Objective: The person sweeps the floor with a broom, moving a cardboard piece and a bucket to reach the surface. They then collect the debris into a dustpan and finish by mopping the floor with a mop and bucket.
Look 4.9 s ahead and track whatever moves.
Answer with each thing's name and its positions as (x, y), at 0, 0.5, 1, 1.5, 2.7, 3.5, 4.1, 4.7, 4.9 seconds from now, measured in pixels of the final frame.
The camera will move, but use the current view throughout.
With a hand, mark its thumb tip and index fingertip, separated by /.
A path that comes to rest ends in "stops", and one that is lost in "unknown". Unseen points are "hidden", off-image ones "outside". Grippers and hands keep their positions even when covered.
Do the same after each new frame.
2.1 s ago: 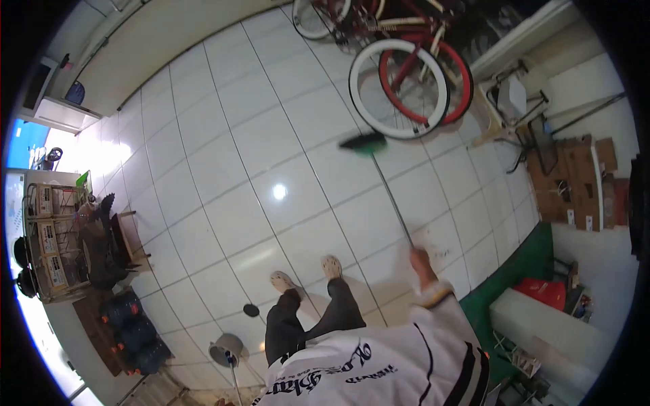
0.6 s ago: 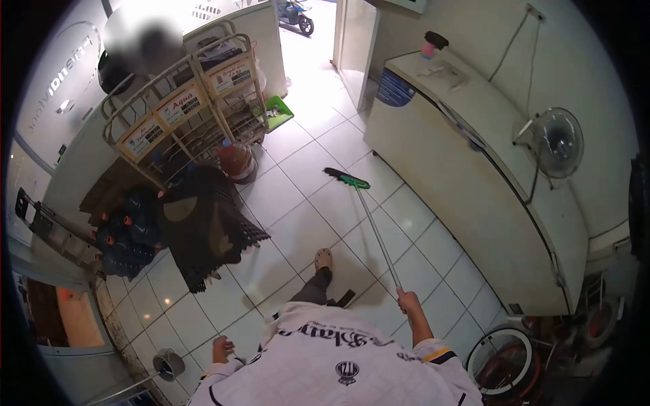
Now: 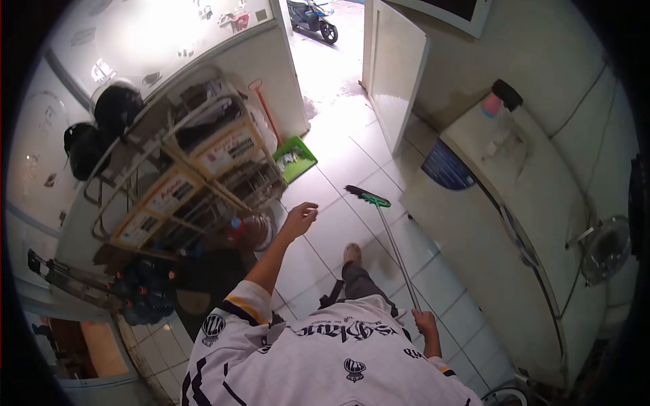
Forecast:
green broom with gray handle: (374, 200) (359, 115) (372, 145) (383, 228) outside outside outside outside hidden
green dustpan with orange handle: (292, 159) (297, 118) (297, 132) (302, 132) outside outside outside hidden hidden
left hand: (314, 212)/(315, 208) (277, 92)/(276, 90) (261, 90)/(259, 86) (321, 104)/(319, 103) (443, 383)/(443, 382) outside unknown
right hand: (413, 310)/(418, 322) (394, 203)/(400, 218) (323, 211)/(320, 231) (278, 270)/(268, 282) (256, 401)/(251, 389) outside outside outside outside

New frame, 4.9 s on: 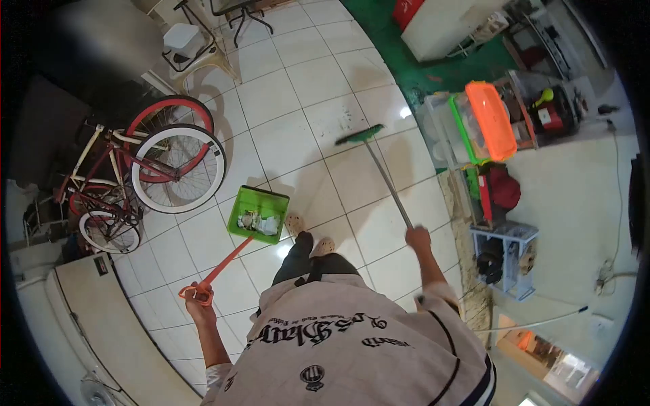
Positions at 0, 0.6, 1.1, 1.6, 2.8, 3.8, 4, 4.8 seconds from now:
green broom with gray handle: (362, 136) (250, 129) (331, 88) (292, 59) (383, 82) (403, 148) (360, 143) (349, 119)
green dustpan with orange handle: (258, 215) (252, 174) (268, 158) (294, 125) (322, 104) (311, 141) (308, 141) (288, 139)
left hand: (189, 288)/(195, 285) (219, 263)/(218, 264) (237, 249)/(237, 249) (244, 181)/(248, 182) (277, 102)/(279, 108) (266, 120)/(270, 128) (266, 122)/(270, 129) (248, 123)/(253, 132)
right hand: (406, 228)/(411, 235) (344, 137)/(342, 136) (440, 107)/(437, 104) (365, 91)/(365, 91) (412, 156)/(410, 162) (385, 232)/(380, 239) (356, 244)/(352, 252) (357, 220)/(358, 218)

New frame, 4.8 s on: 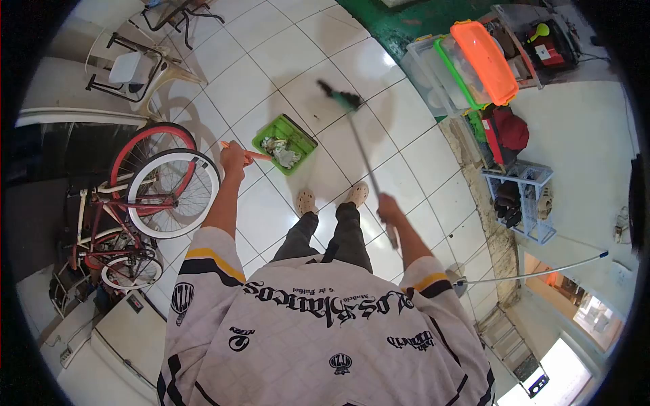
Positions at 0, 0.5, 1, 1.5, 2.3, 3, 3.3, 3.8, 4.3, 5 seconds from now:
green broom with gray handle: (343, 100) (287, 105) (207, 92) (253, 119) (228, 115) (331, 170) (299, 235) (274, 239) (373, 225) (417, 91)
green dustpan with orange handle: (284, 145) (269, 146) (255, 173) (240, 207) (262, 183) (242, 219) (204, 273) (270, 243) (297, 208) (320, 67)
left hand: (234, 143)/(243, 151) (202, 203)/(202, 203) (213, 264)/(218, 260) (211, 300)/(215, 296) (214, 296)/(217, 291) (187, 319)/(188, 309) (158, 338)/(159, 328) (158, 324)/(164, 321) (157, 284)/(164, 279) (191, 57)/(197, 60)
right hand: (378, 208)/(379, 205) (401, 270)/(397, 266) (322, 187)/(321, 176) (356, 172)/(353, 163) (304, 142)/(303, 139) (368, 269)/(372, 265) (341, 335)/(346, 328) (342, 292)/(342, 290) (391, 316)/(393, 309) (376, 149)/(373, 149)

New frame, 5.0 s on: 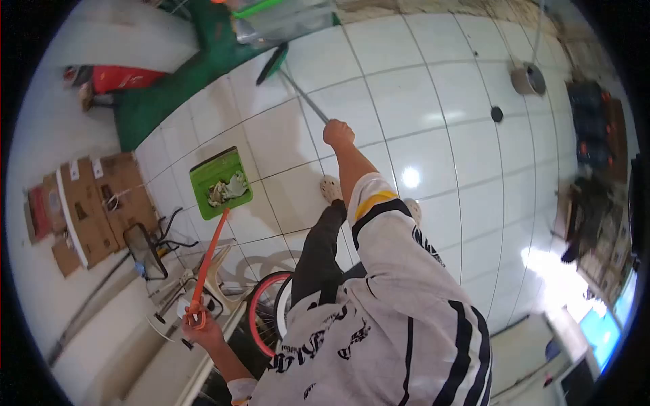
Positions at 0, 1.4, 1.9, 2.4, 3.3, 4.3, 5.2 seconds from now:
green broom with gray handle: (274, 64) (426, 206) (380, 197) (338, 194) (550, 208) (592, 67) hidden
green dustpan with orange handle: (221, 184) (313, 207) (310, 205) (303, 204) (458, 168) (533, 74) (561, 79)
left hand: (184, 313)/(188, 307) (277, 173)/(279, 179) (282, 167)/(285, 177) (266, 163)/(271, 175) (364, 142)/(364, 140) (507, 88)/(499, 86) (591, 141)/(589, 139)
right hand: (336, 132)/(337, 132) (369, 299)/(362, 298) (320, 339)/(318, 333) (316, 334)/(313, 332) (452, 328)/(441, 325) (623, 214)/(619, 222) unknown

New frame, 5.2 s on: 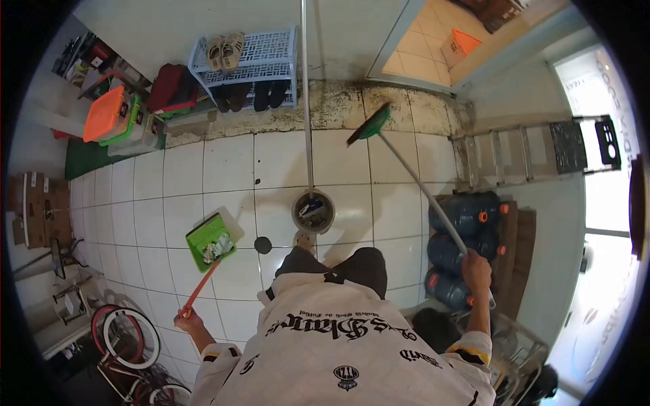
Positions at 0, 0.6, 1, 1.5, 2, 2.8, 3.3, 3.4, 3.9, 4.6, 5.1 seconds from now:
green broom with gray handle: (373, 125) (355, 66) (381, 68) (402, 75) (433, 70) (474, 77) (468, 88) (476, 88) (461, 89) (446, 94) (419, 75)
green dustpan with orange handle: (211, 244) (313, 242) (392, 200) (414, 115) (427, 88) (415, 81) (419, 87) (418, 88) (418, 94) (412, 85) (399, 70)
left hand: (178, 314)/(180, 312) (351, 369)/(353, 363) (423, 301)/(421, 301) (416, 172)/(419, 174) (398, 85)/(398, 88) (375, 55)/(376, 60) (386, 56)/(386, 62) (385, 57)/(386, 63) (381, 58)/(382, 62) (367, 54)/(367, 57) (358, 44)/(358, 48)
right hand: (468, 254)/(471, 251) (424, 103)/(424, 104) (471, 114)/(473, 117) (463, 129)/(465, 131) (467, 129)/(467, 134) (474, 131)/(473, 134) (454, 130)/(455, 132) (463, 131)/(465, 133) (450, 138)/(452, 141) (460, 161)/(460, 161) (445, 145)/(444, 147)

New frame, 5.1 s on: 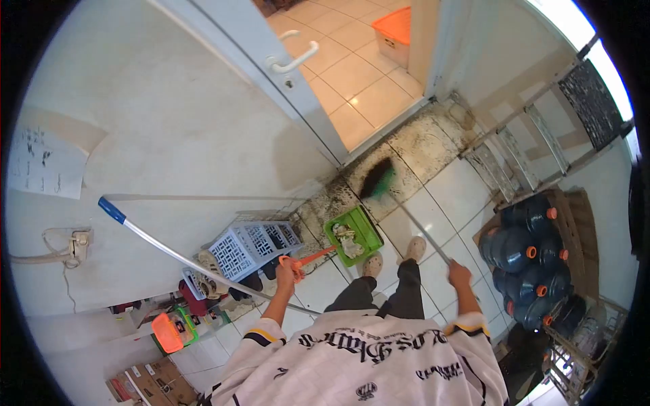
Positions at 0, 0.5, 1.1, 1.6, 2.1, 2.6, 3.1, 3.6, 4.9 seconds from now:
green broom with gray handle: (381, 182) (388, 165) (445, 161) (500, 193) (469, 246) (470, 250) (446, 228) (404, 224) (465, 405)
green dustpan with orange handle: (352, 236) (358, 228) (414, 227) (428, 238) (419, 241) (405, 220) (402, 221) (385, 219) (470, 354)
left hand: (290, 260)/(295, 261) (301, 257)/(306, 259) (330, 254)/(332, 255) (340, 243)/(339, 243) (359, 207)/(361, 212) (377, 181)/(374, 190) (365, 173)/(364, 183) (350, 178)/(350, 187) (482, 312)/(478, 314)
right hand: (452, 267)/(453, 262) (459, 269)/(460, 262) (470, 259)/(471, 256) (475, 300)/(477, 296) (426, 346)/(425, 344) (409, 330)/(405, 331) (384, 362)/(382, 357) (370, 347)/(364, 348) outside/(394, 405)

